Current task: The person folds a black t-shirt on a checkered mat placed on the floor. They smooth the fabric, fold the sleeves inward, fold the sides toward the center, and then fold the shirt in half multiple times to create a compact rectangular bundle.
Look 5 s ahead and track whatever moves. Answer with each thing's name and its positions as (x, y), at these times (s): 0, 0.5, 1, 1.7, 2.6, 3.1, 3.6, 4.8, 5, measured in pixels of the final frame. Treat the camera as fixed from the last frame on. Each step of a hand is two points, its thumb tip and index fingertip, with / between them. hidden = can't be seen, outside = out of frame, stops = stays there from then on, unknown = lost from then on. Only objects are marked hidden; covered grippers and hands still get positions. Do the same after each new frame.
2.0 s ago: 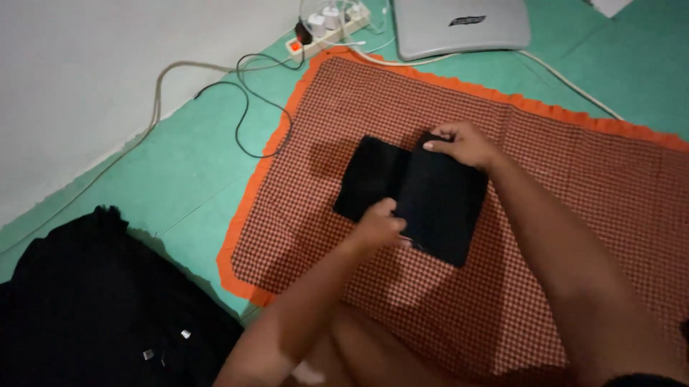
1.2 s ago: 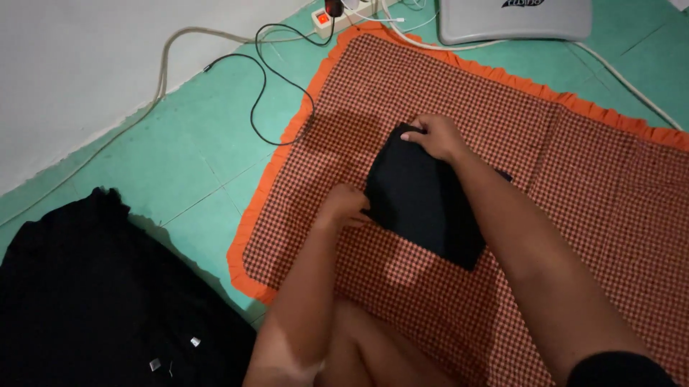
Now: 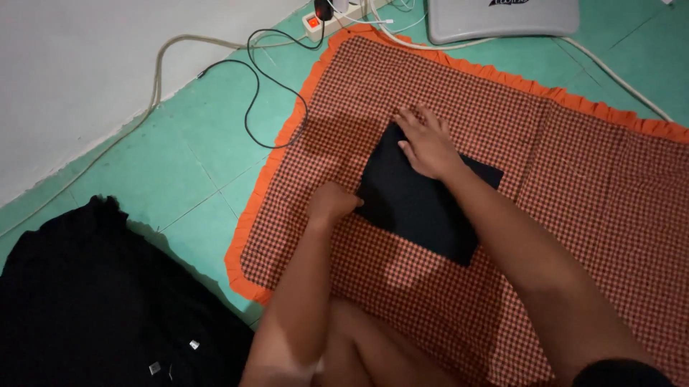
left hand: (359, 204)/(349, 211) (434, 184)/(438, 148) (417, 177)/(406, 143) (405, 221)/(393, 162) (431, 180)/(414, 141) (401, 195)/(380, 153) (445, 186)/(434, 147) (398, 216)/(386, 177) (396, 217)/(380, 177)
right hand: (401, 141)/(396, 116) (445, 209)/(444, 176) (486, 194)/(509, 161) (451, 269)/(475, 213) (456, 202)/(489, 164) (447, 259)/(482, 202) (431, 236)/(467, 192) (402, 186)/(396, 153) (395, 154)/(394, 126)

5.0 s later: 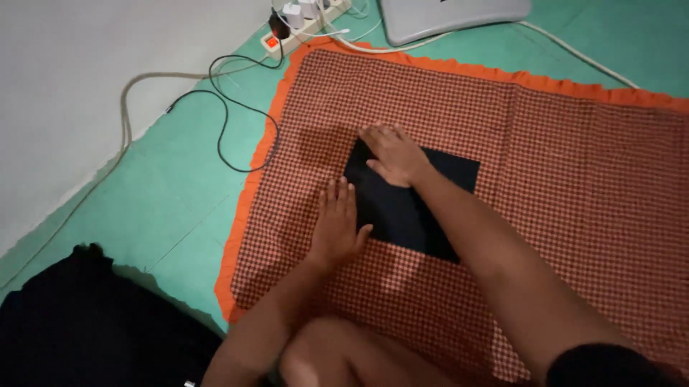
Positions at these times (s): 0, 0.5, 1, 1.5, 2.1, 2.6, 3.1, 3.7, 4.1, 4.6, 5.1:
black t-shirt: (407, 199) (407, 199) (407, 199) (407, 199) (407, 199) (407, 194) (408, 189) (461, 154) (546, 229) (496, 225) (505, 230)
left hand: (373, 224)/(351, 187) (370, 224)/(349, 187) (399, 165)/(394, 137) (380, 178)/(370, 143) (394, 228)/(391, 186) (400, 253)/(391, 188) (364, 232)/(375, 188) (387, 132)/(396, 118) (480, 173)/(468, 168) (456, 161)/(445, 158) (505, 228)/(494, 178)
right hand: (364, 161)/(360, 133) (383, 200)/(374, 166) (400, 195)/(407, 160) (427, 204)/(450, 164) (437, 262)/(435, 226) (450, 245)/(442, 237) (457, 232)/(447, 226) (562, 162)/(553, 150) (683, 213)/(673, 201) (577, 189)/(576, 184) (537, 223)/(541, 194)

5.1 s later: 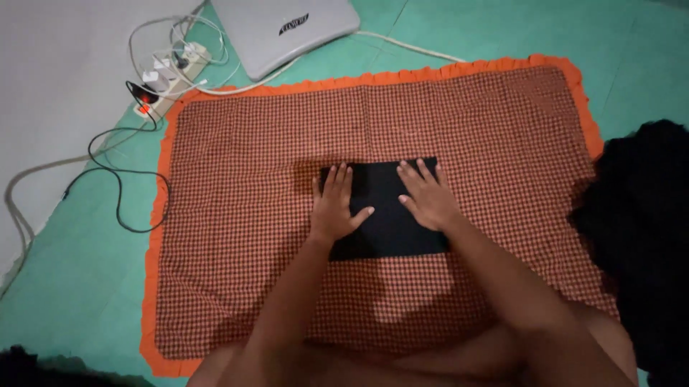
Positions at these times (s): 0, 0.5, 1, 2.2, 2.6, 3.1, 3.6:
left hand: (372, 209)/(349, 170) (454, 270)/(443, 227) (438, 245)/(435, 239) (366, 242)/(347, 196) (362, 244)/(343, 193) (365, 221)/(343, 180) (333, 237)/(307, 250)
right hand: (401, 196)/(400, 170) (422, 196)/(411, 175) (427, 187)/(426, 159) (389, 244)/(397, 191) (400, 241)/(411, 179) (407, 182)/(417, 152) (338, 185)/(329, 164)

